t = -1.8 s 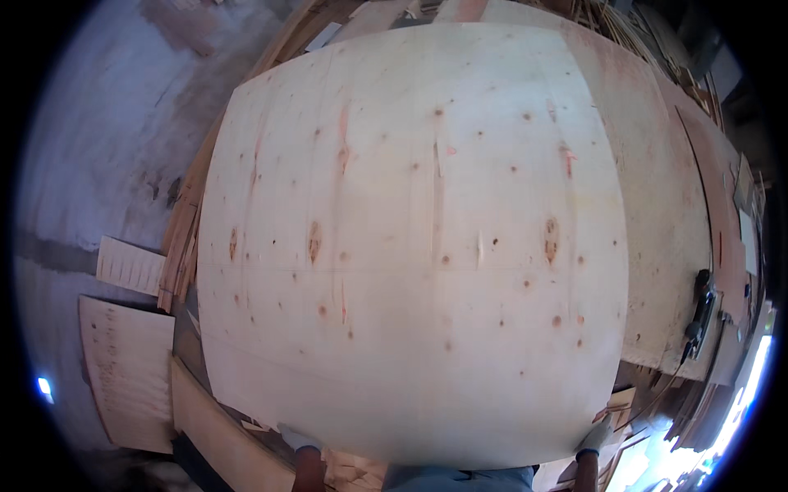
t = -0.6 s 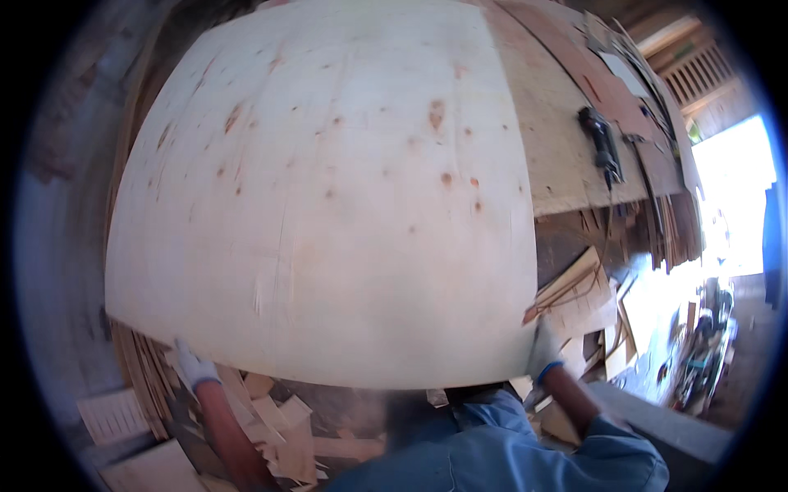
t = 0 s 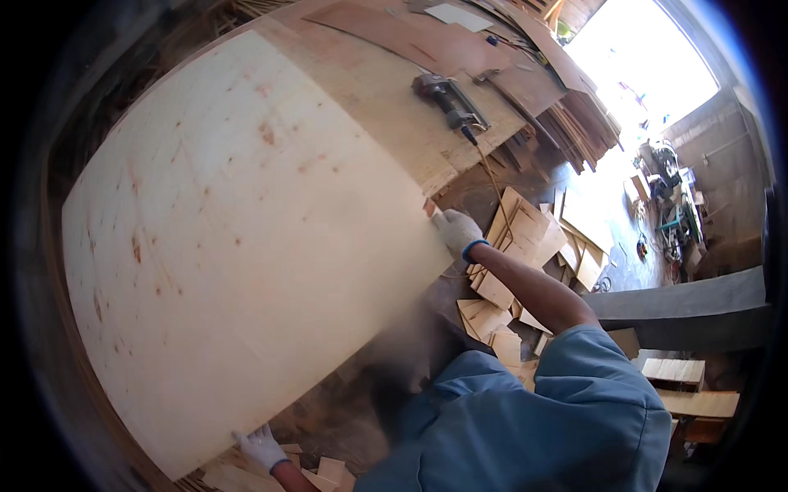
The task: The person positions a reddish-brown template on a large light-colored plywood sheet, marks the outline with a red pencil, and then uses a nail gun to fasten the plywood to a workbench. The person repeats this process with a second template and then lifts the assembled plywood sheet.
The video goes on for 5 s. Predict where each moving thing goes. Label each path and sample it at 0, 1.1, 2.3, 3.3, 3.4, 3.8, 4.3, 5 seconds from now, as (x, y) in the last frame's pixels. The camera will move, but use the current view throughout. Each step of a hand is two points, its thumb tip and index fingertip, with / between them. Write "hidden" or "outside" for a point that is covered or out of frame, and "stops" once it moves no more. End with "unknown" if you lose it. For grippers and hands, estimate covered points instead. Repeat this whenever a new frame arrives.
large light plywood sheet: (228, 228) (222, 171) stops
reddish-brown square template: (472, 53) (479, 64) (460, 136) (366, 249) (371, 245) (381, 235) stops
left hand: (230, 433)/(238, 419) (432, 141)/(427, 120) (395, 149)/(403, 145) (366, 358)/(343, 333) (365, 357)/(343, 330) (357, 348)/(342, 315) stops
right hand: (434, 219)/(441, 224) (506, 63)/(507, 71) (547, 115)/(535, 114) (460, 262)/(457, 251) (462, 261)/(458, 250) (471, 258)/(466, 246) (470, 251)/(463, 243) (471, 251)/(468, 241)

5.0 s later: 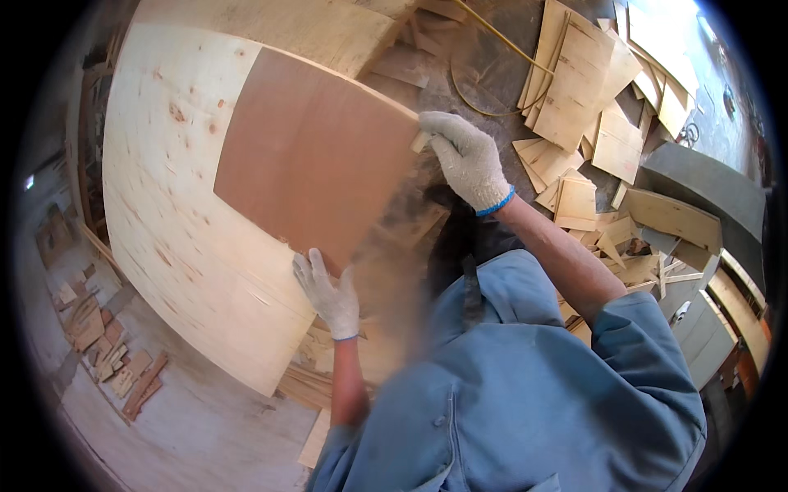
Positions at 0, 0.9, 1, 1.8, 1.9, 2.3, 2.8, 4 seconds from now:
reddish-brown square template: (310, 154) (314, 151) (307, 161) (312, 155) (312, 155) (314, 156) (318, 171) (310, 152)
left hand: (347, 270)/(313, 251) (348, 278)/(315, 262) (342, 282)/(317, 266) (349, 277)/(313, 261) (349, 278)/(313, 262) (350, 279)/(312, 261) (349, 276)/(313, 254) (285, 125)/(262, 114)
right hand: (439, 137)/(429, 123) (431, 179)/(422, 157) (431, 181)/(421, 157) (440, 185)/(420, 159) (440, 183)/(420, 158) (440, 173)/(423, 152) (442, 149)/(426, 142) outside

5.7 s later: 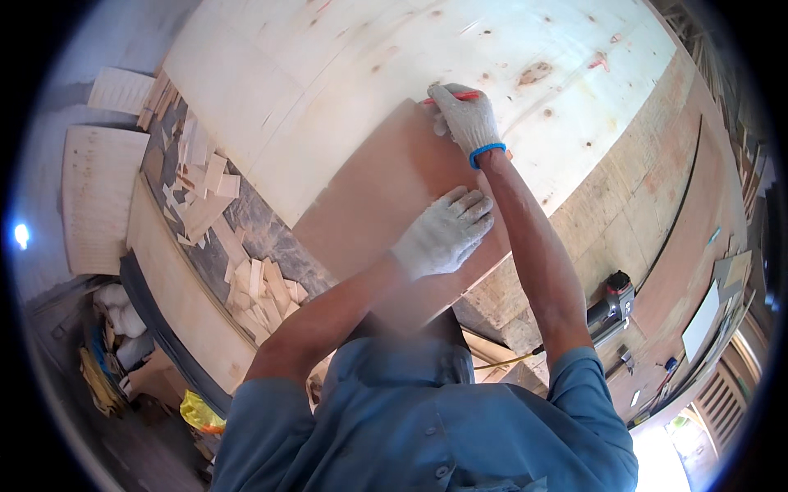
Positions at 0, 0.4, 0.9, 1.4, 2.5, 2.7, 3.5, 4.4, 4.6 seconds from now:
reddish-brown square template: (396, 209) (400, 208) (403, 209) (420, 217) (425, 230) (426, 230) (408, 244) stops
red pencil: (453, 97) (437, 97) (446, 93) (606, 268) (567, 285) (556, 283) (403, 383) (413, 388) (400, 379)
right hand: (433, 94)/(432, 106) (415, 90)/(414, 96) (421, 90)/(422, 103) (573, 247)/(567, 260) (549, 242)/(537, 235) (547, 239)/(534, 233) (405, 354)/(400, 343) (418, 349)/(421, 337) (406, 342)/(406, 329)

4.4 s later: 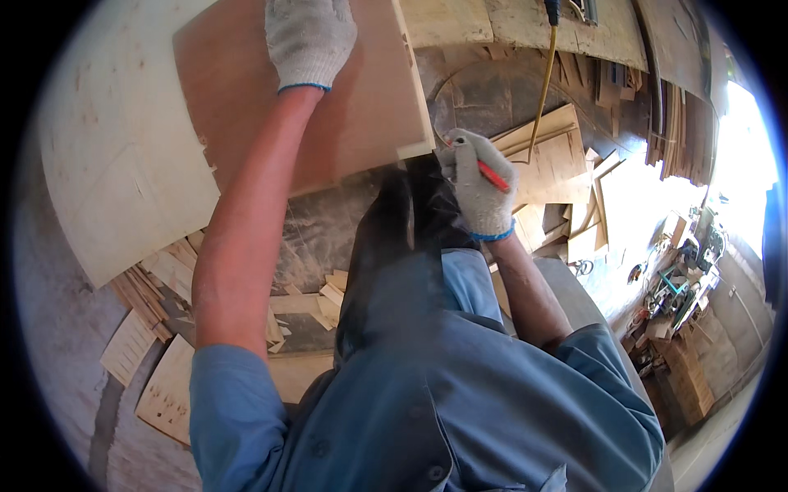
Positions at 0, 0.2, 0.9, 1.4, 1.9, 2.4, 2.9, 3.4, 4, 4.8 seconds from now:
reddish-brown square template: (302, 86) (301, 84) (312, 75) (347, 53) (345, 62) (346, 77) (329, 88) (318, 77) (304, 73) (386, 34)
red pencil: (483, 169) (456, 177) (445, 65) (171, 203) (177, 203) (150, 138) (138, 95) outside (459, 92) (529, 39)
left hand: outside outside (331, 2)/outside (346, 1)/outside (305, 22)/(290, 11) outside outside (334, 3)/outside (245, 97)/(224, 82) (254, 93)/(266, 89)
right hand: (454, 149)/(442, 138) (433, 157)/(419, 149) (428, 60)/(412, 62) (197, 208)/(215, 205) (202, 203)/(218, 193) (176, 149)/(195, 136) (163, 102)/(178, 94) outside (433, 93)/(439, 105) (500, 44)/(500, 61)

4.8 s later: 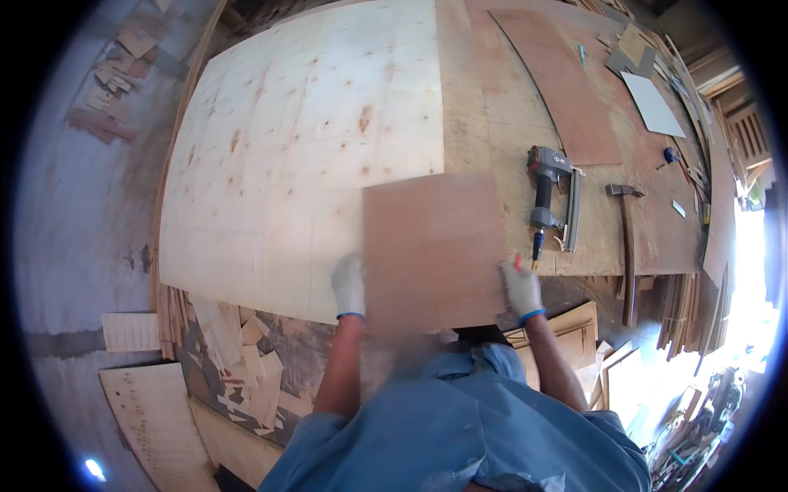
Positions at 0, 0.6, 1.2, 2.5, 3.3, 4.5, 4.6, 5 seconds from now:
large light plywood sheet: (302, 141) (302, 141) (312, 176) (332, 183) (335, 171) (310, 190) (313, 191) (319, 169)
reddish-brown square template: (433, 252) (611, 122) stops
red pencil: (517, 264) (614, 192) (610, 159) stops
pneumatic nail gun: (552, 194) (552, 194) (546, 187) (429, 381) (374, 353) (546, 295) (552, 294) (564, 214)
left hand: (353, 259)/(360, 257) (373, 305)/(373, 301) (371, 331)/(376, 329) (293, 313)/(303, 308) (291, 319)/(300, 325) (363, 307)/(375, 309) (368, 310)/(380, 313) (287, 307)/(298, 298)
right hand: (502, 265)/(503, 276) (620, 168)/(608, 174) (551, 198)/(562, 190) (459, 379)/(440, 371) (414, 301)/(399, 299) (572, 292)/(556, 290) (577, 286)/(570, 287) (559, 214)/(572, 207)

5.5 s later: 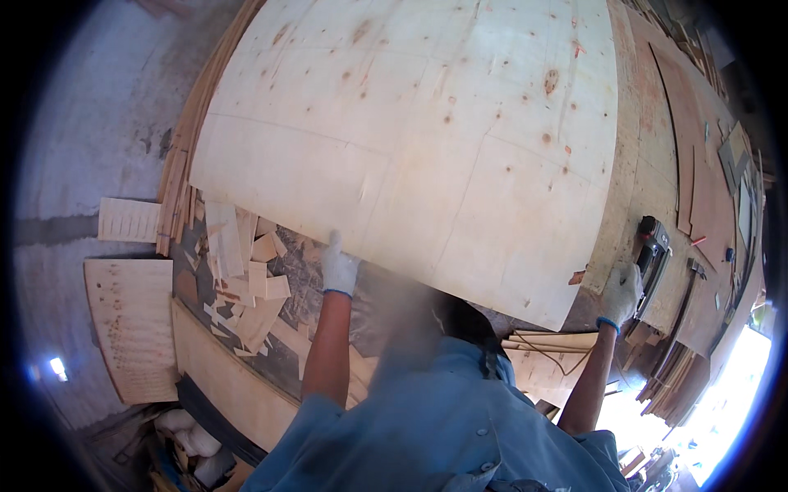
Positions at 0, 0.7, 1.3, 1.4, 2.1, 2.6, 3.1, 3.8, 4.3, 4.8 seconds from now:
large light plywood sheet: (419, 105) (418, 70) (418, 76) (419, 79) (413, 77) (427, 79) (424, 84) (414, 79) (426, 83) (423, 79)
left hand: (334, 231)/(342, 225) (346, 243)/(360, 245) (349, 256)/(358, 261) (348, 256)/(357, 261) (170, 214)/(196, 164) (182, 180)/(215, 115) (391, 289)/(401, 285) (401, 280)/(410, 268) (388, 257)/(399, 244) (380, 241)/(396, 239)
right hand: (619, 270)/(627, 264) (573, 254)/(592, 249) (576, 255)/(595, 250) (577, 254)/(595, 249) (580, 250)/(597, 247) (579, 257)/(597, 255) (576, 254)/(593, 249) (575, 250)/(593, 246) (577, 287)/(582, 283) (575, 298)/(569, 297)

